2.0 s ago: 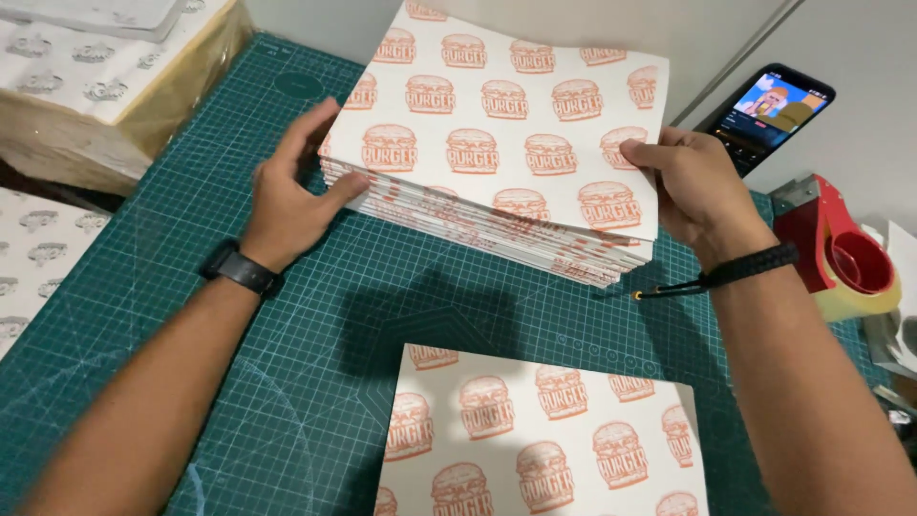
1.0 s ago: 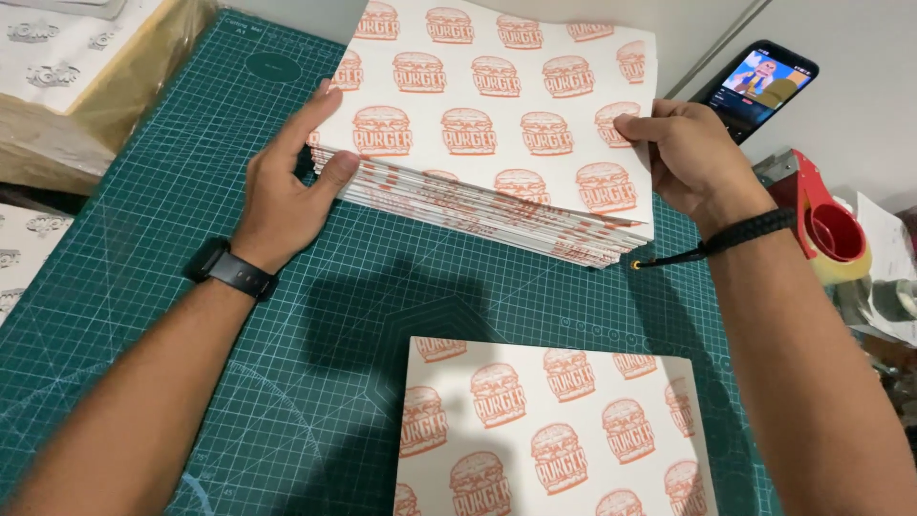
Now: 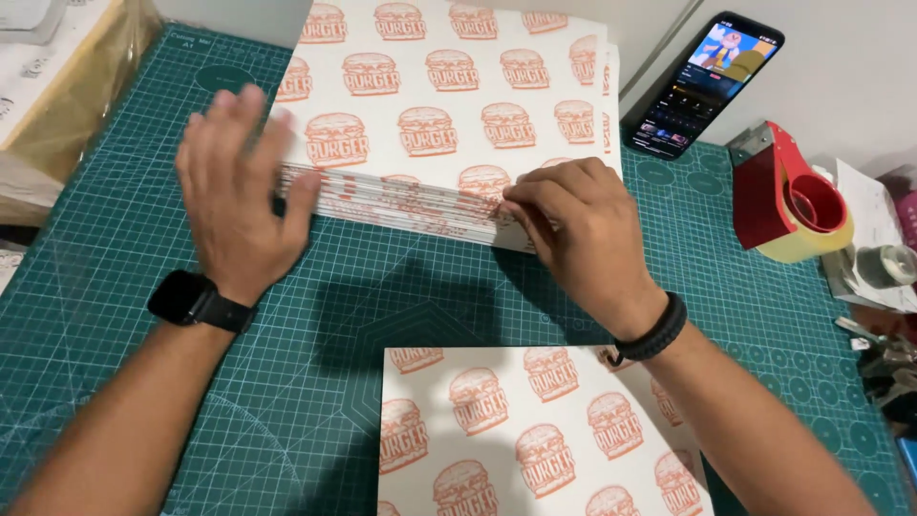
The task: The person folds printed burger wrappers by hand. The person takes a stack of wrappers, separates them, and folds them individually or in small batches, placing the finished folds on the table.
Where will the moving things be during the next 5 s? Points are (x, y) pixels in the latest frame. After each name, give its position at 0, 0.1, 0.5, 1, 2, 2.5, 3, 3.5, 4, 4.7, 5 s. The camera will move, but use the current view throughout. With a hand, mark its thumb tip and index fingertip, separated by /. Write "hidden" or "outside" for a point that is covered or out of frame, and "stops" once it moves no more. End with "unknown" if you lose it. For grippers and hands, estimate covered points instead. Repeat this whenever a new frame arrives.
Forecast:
left hand: (321, 180)/(292, 119) (356, 205)/(355, 158) (384, 225)/(401, 182) (374, 232)/(389, 187) (374, 226)/(386, 191) (382, 204)/(408, 180) (385, 201)/(405, 175) (384, 222)/(397, 182) (368, 220)/(374, 184) (372, 221)/(394, 183) (372, 218)/(394, 183)
right hand: (503, 203)/(513, 197) (504, 203)/(514, 195) (505, 201)/(516, 192) (529, 194)/(533, 178) (539, 207)/(540, 189) (532, 205)/(536, 194) (532, 203)/(535, 190) (535, 206)/(541, 187) (541, 196)/(544, 185) (576, 37)/(567, 40) (572, 42)/(564, 45)

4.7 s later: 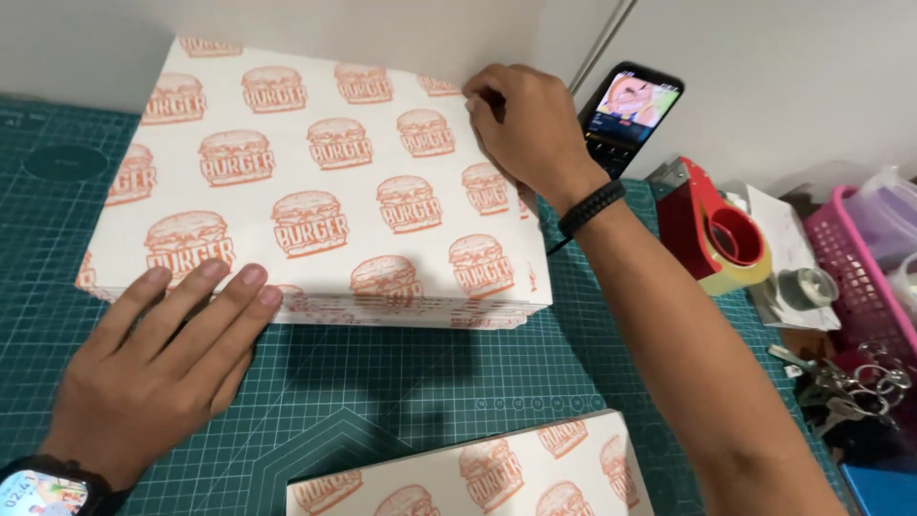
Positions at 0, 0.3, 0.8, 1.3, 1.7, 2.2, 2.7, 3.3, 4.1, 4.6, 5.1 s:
left hand: (254, 335)/(275, 289) (255, 332)/(275, 289) (257, 333)/(275, 289) (263, 330)/(275, 288) (272, 337)/(274, 290) (272, 335)/(268, 292) (267, 333)/(265, 290) (269, 333)/(265, 288) (261, 330)/(271, 294) (255, 328)/(268, 297) (255, 334)/(262, 303)
right hand: (476, 97)/(468, 99) (474, 100)/(467, 102) (467, 101)/(450, 89) (460, 102)/(446, 92) (461, 101)/(446, 92) (467, 105)/(445, 94) (478, 104)/(449, 92) (472, 103)/(451, 91) (470, 106)/(460, 106) (487, 103)/(467, 116) (594, 184)/(567, 172)

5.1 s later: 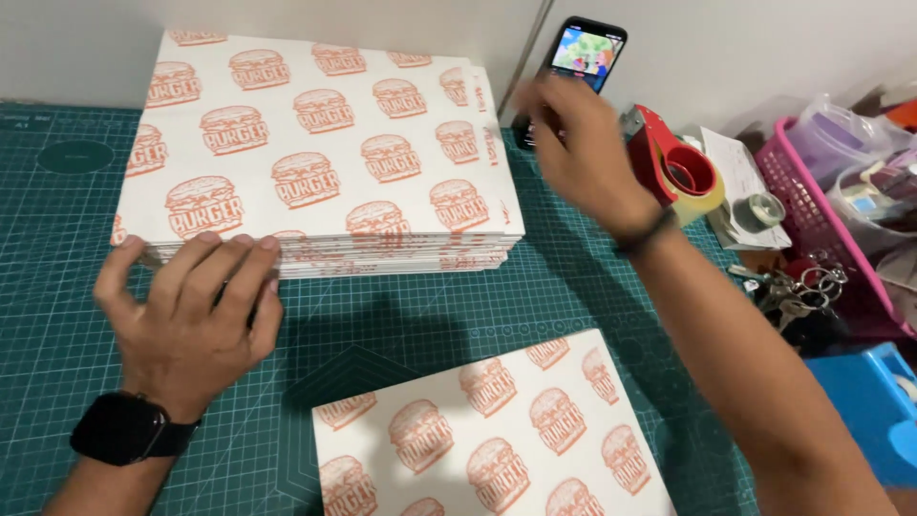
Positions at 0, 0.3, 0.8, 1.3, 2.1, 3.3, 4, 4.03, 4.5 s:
thin stack of burger wrappers: (484, 439) (484, 439) (484, 439) (484, 439) (461, 431) (462, 456) (471, 453) (471, 453) (483, 455)
left hand: (267, 276)/(270, 247) (284, 282)/(286, 255) (294, 280)/(291, 248) (561, 361)/(560, 334) (585, 364)/(579, 324) (557, 372)/(579, 359) (563, 364)/(570, 368) (563, 356)/(571, 368) (571, 354)/(575, 367)
right hand: (548, 123)/(523, 115) (641, 274)/(624, 265) (639, 309)/(625, 296) (632, 326)/(623, 316) (602, 370)/(607, 338) (612, 358)/(622, 320) (629, 364)/(643, 339) (628, 359)/(640, 335) (624, 356)/(631, 333)

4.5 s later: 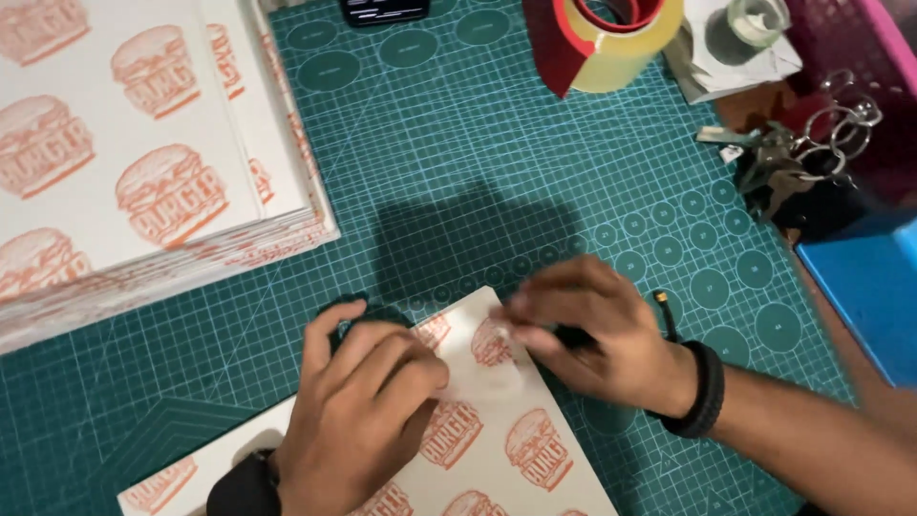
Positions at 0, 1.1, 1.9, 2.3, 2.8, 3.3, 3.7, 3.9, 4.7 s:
thin stack of burger wrappers: (408, 441) (409, 449) (384, 454) (383, 455) (367, 457) (367, 463) (357, 463) (358, 463) (343, 470)
left hand: (430, 362)/(434, 383) (440, 368)/(435, 388) (436, 369)/(437, 370) (435, 369)/(433, 377) (443, 372)/(432, 377) (451, 375)/(437, 376) (440, 377)/(438, 376) (430, 372)/(439, 361) (426, 375)/(438, 380)
right hand: (513, 341)/(516, 310) (511, 336)/(504, 311) (507, 328)/(503, 293) (517, 336)/(514, 305) (512, 328)/(505, 295) (513, 330)/(503, 297) (511, 348)/(514, 331) (500, 335)/(495, 299) (509, 351)/(512, 332)

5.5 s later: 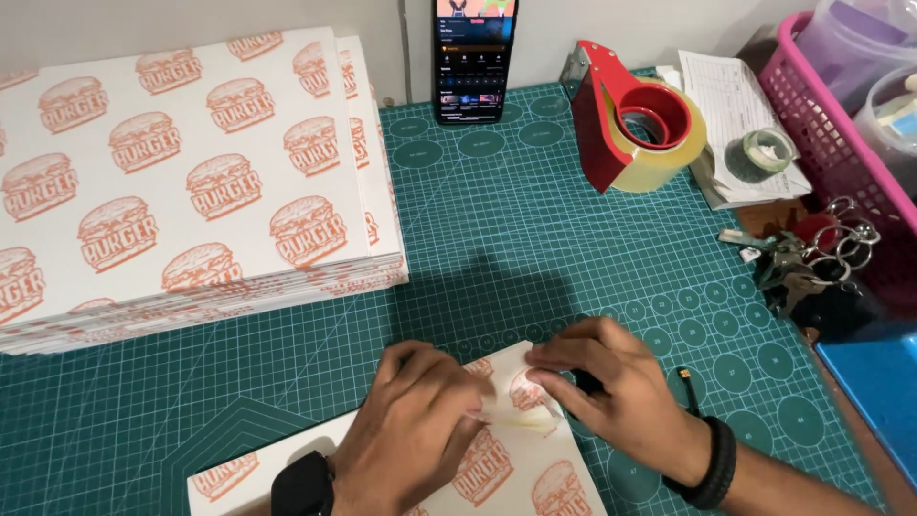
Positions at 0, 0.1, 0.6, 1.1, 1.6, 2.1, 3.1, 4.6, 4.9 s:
thin stack of burger wrappers: (415, 462) (416, 462) (413, 464) (405, 466) (396, 468) (394, 468) (393, 466) (390, 469) (389, 475)
left hand: (475, 404)/(481, 400) (474, 404)/(480, 413) (469, 404)/(479, 417) (474, 412)/(477, 419) (476, 416)/(479, 411) (475, 414)/(479, 391) (467, 410)/(473, 395) (473, 416)/(473, 415) (474, 410)/(473, 417)
right hand: (539, 383)/(537, 353) (542, 388)/(540, 361) (536, 385)/(537, 358) (532, 385)/(538, 354) (528, 385)/(530, 360) (528, 383)/(531, 357) (529, 383)/(529, 354) (533, 388)/(532, 368) (537, 402)/(543, 381)

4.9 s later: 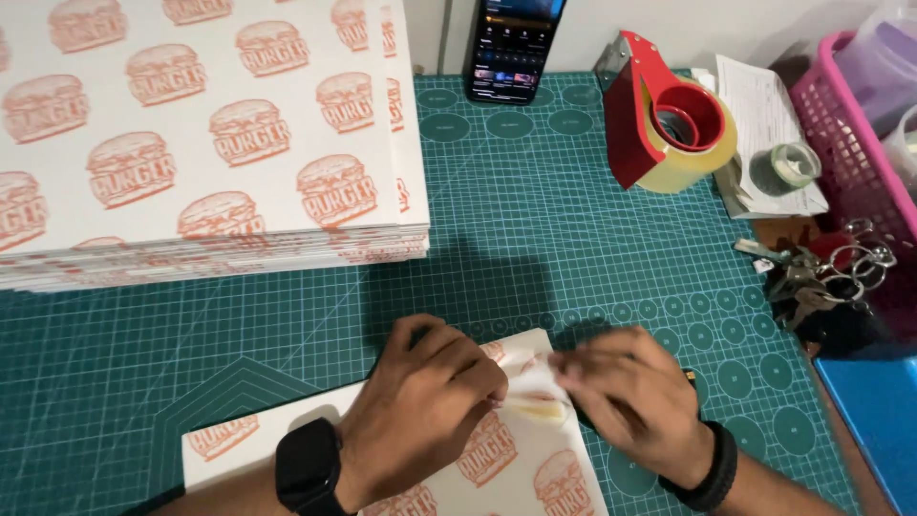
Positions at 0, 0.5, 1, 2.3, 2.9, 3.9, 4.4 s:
thin stack of burger wrappers: (401, 447) (422, 447) (468, 441) (410, 434) (388, 439) (415, 431) (413, 430)
left hand: (491, 390)/(490, 397) (481, 387)/(503, 394) (503, 380)/(510, 398) (487, 391)/(498, 380) (488, 384)/(489, 391) (488, 383)/(495, 372) (489, 386)/(497, 371)
right hand: (556, 387)/(566, 367) (562, 381)/(567, 363) (578, 379)/(575, 359) (541, 364)/(547, 337) (536, 367)/(549, 336) (541, 359)/(555, 335) (542, 362)/(557, 331)

